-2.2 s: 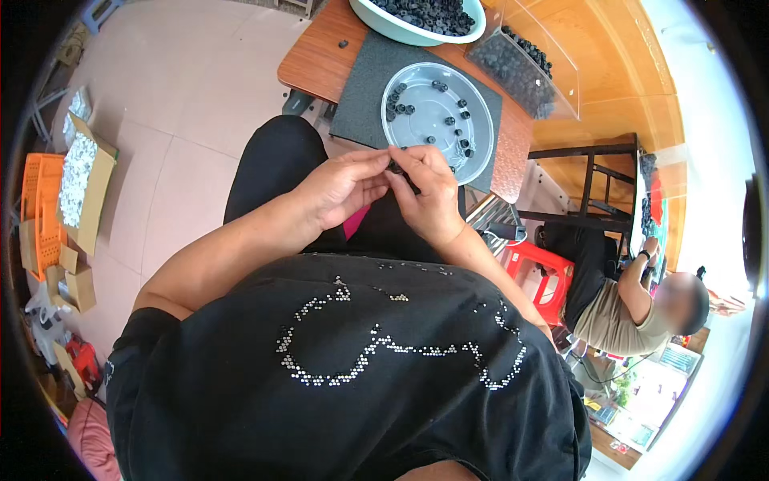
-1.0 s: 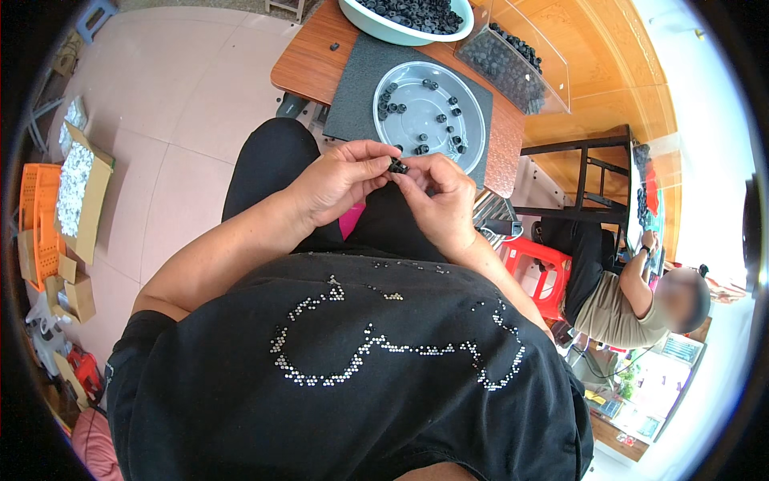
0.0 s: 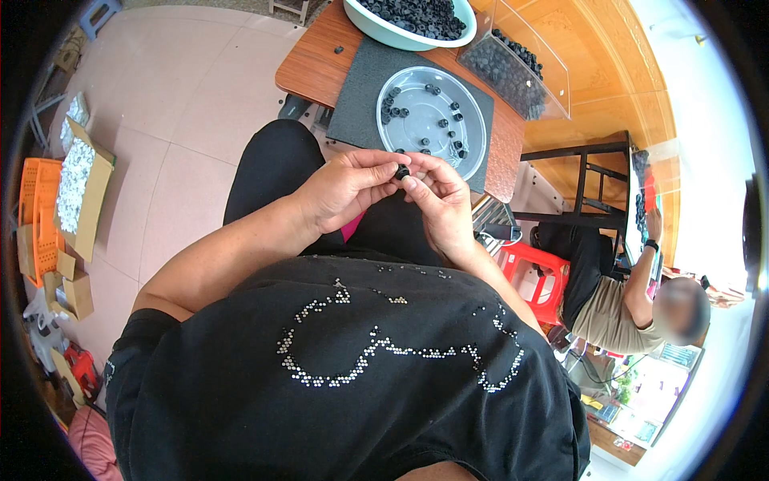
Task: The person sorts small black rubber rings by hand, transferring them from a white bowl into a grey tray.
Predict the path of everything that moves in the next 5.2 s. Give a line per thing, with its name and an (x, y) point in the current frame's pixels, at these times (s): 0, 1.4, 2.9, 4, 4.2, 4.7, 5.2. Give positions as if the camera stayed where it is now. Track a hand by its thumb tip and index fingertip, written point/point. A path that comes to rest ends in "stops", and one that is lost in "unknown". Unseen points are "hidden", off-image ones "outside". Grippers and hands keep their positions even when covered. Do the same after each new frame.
left hand: (393, 160)/(410, 157) (408, 179)/(427, 160) (402, 182)/(422, 168) (406, 182)/(423, 168) (405, 183)/(421, 169) (400, 184)/(412, 164) (390, 185)/(410, 152)
right hand: (411, 178)/(411, 156) (425, 171)/(410, 155) (413, 184)/(421, 165) (412, 187)/(418, 162) (410, 188)/(414, 167) (408, 181)/(407, 170) (401, 183)/(404, 163)

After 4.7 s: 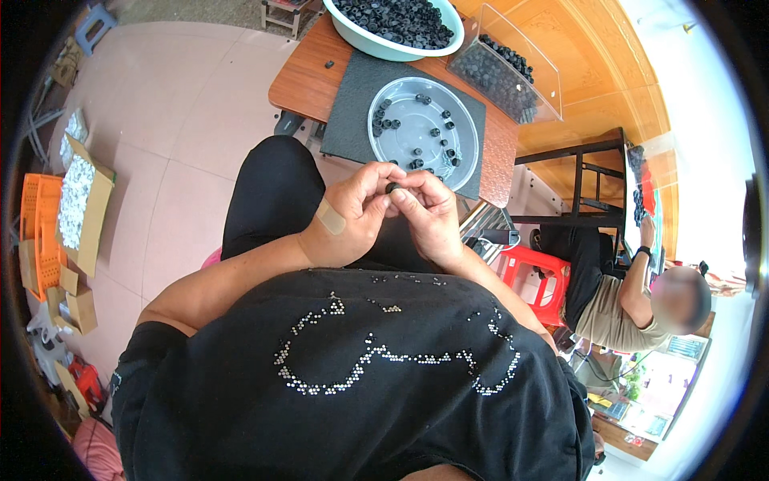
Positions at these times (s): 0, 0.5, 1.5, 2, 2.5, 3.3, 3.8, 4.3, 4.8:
small black rubber ring: (393, 188) (393, 187) (464, 132) (490, 114) (490, 114) (538, 58) hidden hidden hidden
small black rubber ring: hidden hidden hidden (403, 145) (368, 185) (354, 183) (362, 179) (360, 178) (365, 184)
left hand: (393, 196)/(404, 176) (383, 197)/(401, 164) (366, 183)/(380, 160) (365, 180)/(377, 169) (365, 177)/(378, 175) (353, 177)/(359, 174) (359, 172)/(365, 169) (360, 167)/(367, 167) (368, 169)/(378, 170)
right hand: (400, 193)/(399, 182) (394, 195)/(396, 175) (517, 79)/(513, 79) (409, 152)/(409, 140) (407, 158)/(406, 144) (539, 65)/(541, 61) (440, 156)/(445, 157) (436, 150)/(434, 147) (405, 160)/(405, 150)

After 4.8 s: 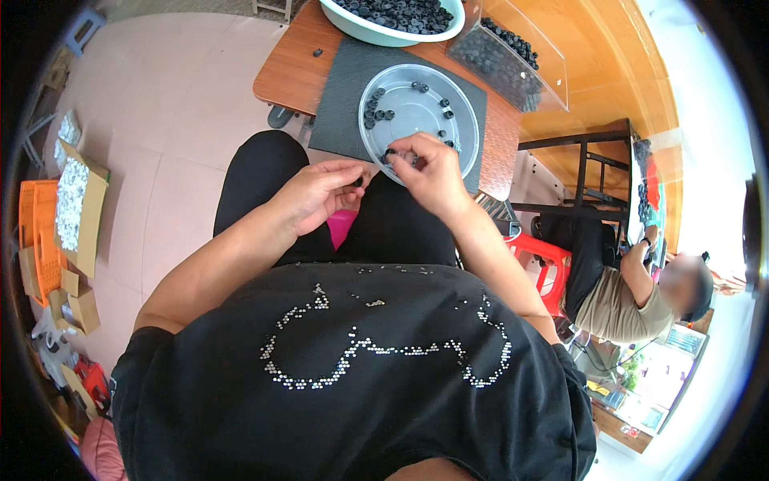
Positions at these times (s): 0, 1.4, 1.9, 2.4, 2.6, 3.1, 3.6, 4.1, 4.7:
small black rubber ring: (357, 182) (381, 189) (383, 194) (385, 190) (382, 190) (377, 199) (375, 178) (382, 184) (389, 187)
left hand: (359, 167)/(370, 167) (381, 173)/(391, 179) (383, 178)/(392, 181) (384, 183)/(394, 185) (382, 182)/(392, 184) (376, 178)/(390, 181) (368, 166)/(386, 161) (373, 170)/(389, 168) (375, 174)/(391, 171)
right hand: (399, 156)/(400, 145) (408, 185)/(406, 178) (404, 192)/(403, 185) (393, 191)/(396, 188) (391, 190)/(393, 187) (394, 183)/(389, 169) (396, 194)/(403, 178) (392, 194)/(397, 181) (388, 195)/(401, 173)

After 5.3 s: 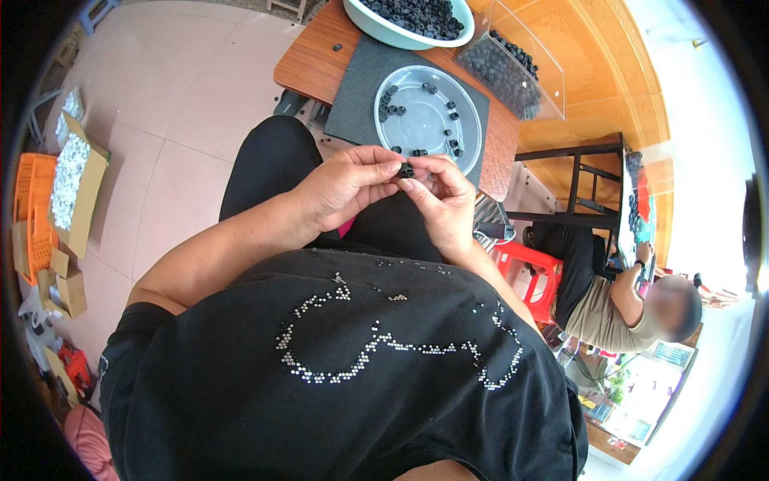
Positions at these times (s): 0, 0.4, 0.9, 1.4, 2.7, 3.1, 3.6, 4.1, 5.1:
small black rubber ring: (405, 171) (405, 172) (404, 170) (406, 172) (402, 174) (397, 169) (425, 151) hidden hidden
left hand: (393, 158)/(404, 158) (396, 157)/(402, 158) (393, 159)/(405, 156) (395, 161)/(409, 159) (403, 176)/(412, 160) (391, 180)/(405, 154) (384, 169)/(395, 136) (369, 160)/(382, 143) (377, 160)/(382, 165)
right hand: (404, 181)/(414, 162) (407, 182)/(420, 172) (412, 182)/(417, 168) (409, 182)/(417, 155) (407, 180)/(403, 166) (394, 177)/(397, 163) (429, 152)/(428, 140) (446, 82)/(445, 76) (424, 158)/(421, 143)

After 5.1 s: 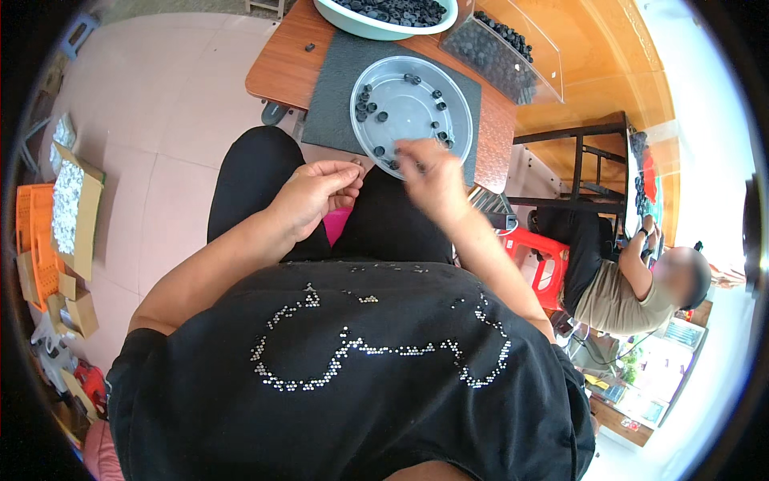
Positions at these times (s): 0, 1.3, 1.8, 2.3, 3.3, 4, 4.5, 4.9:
left hand: (357, 167)/(364, 171) (365, 168)/(380, 163) (370, 171)/(386, 170) (367, 170)/(377, 171) (353, 157)/(363, 152) (363, 165)/(375, 165) stops
right hand: (409, 159)/(404, 144) (387, 157)/(387, 159) (383, 171)/(384, 172) (383, 180)/(379, 172) (378, 144)/(374, 129) (373, 181)/(379, 168) (380, 178)/(383, 166) (388, 176)/(392, 164)

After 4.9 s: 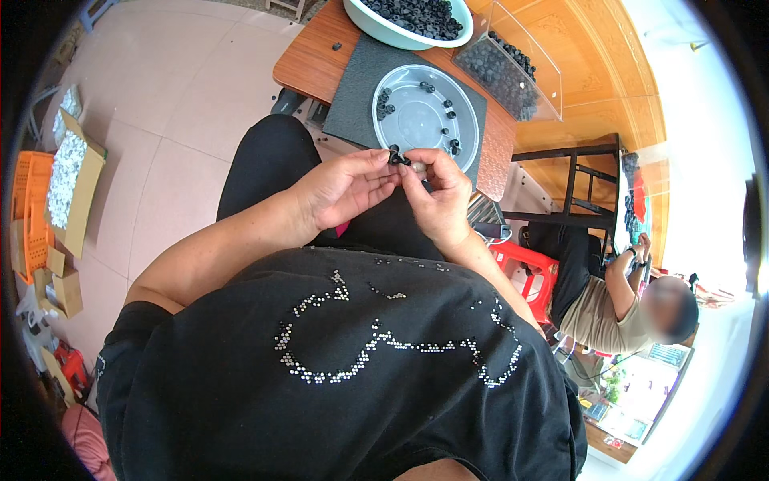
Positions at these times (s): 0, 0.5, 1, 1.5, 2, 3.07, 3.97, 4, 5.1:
small black rubber ring: (395, 158) (391, 155) (396, 161) (400, 166) (403, 176) (402, 180) hidden hidden hidden
left hand: (387, 149)/(400, 153) (384, 148)/(396, 151) (388, 151)/(402, 154) (390, 155)/(405, 156) (397, 161)/(406, 170) (398, 167)/(408, 183) (369, 140)/(382, 143) (368, 142)/(381, 145) (370, 151)/(379, 151)
right hand: (407, 167)/(411, 156) (407, 170)/(413, 161) (404, 169)/(411, 160) (400, 177)/(410, 155) (400, 186)/(406, 163) (398, 189)/(407, 178) (497, 86)/(496, 89) (512, 77)/(511, 79) (400, 153)/(399, 143)

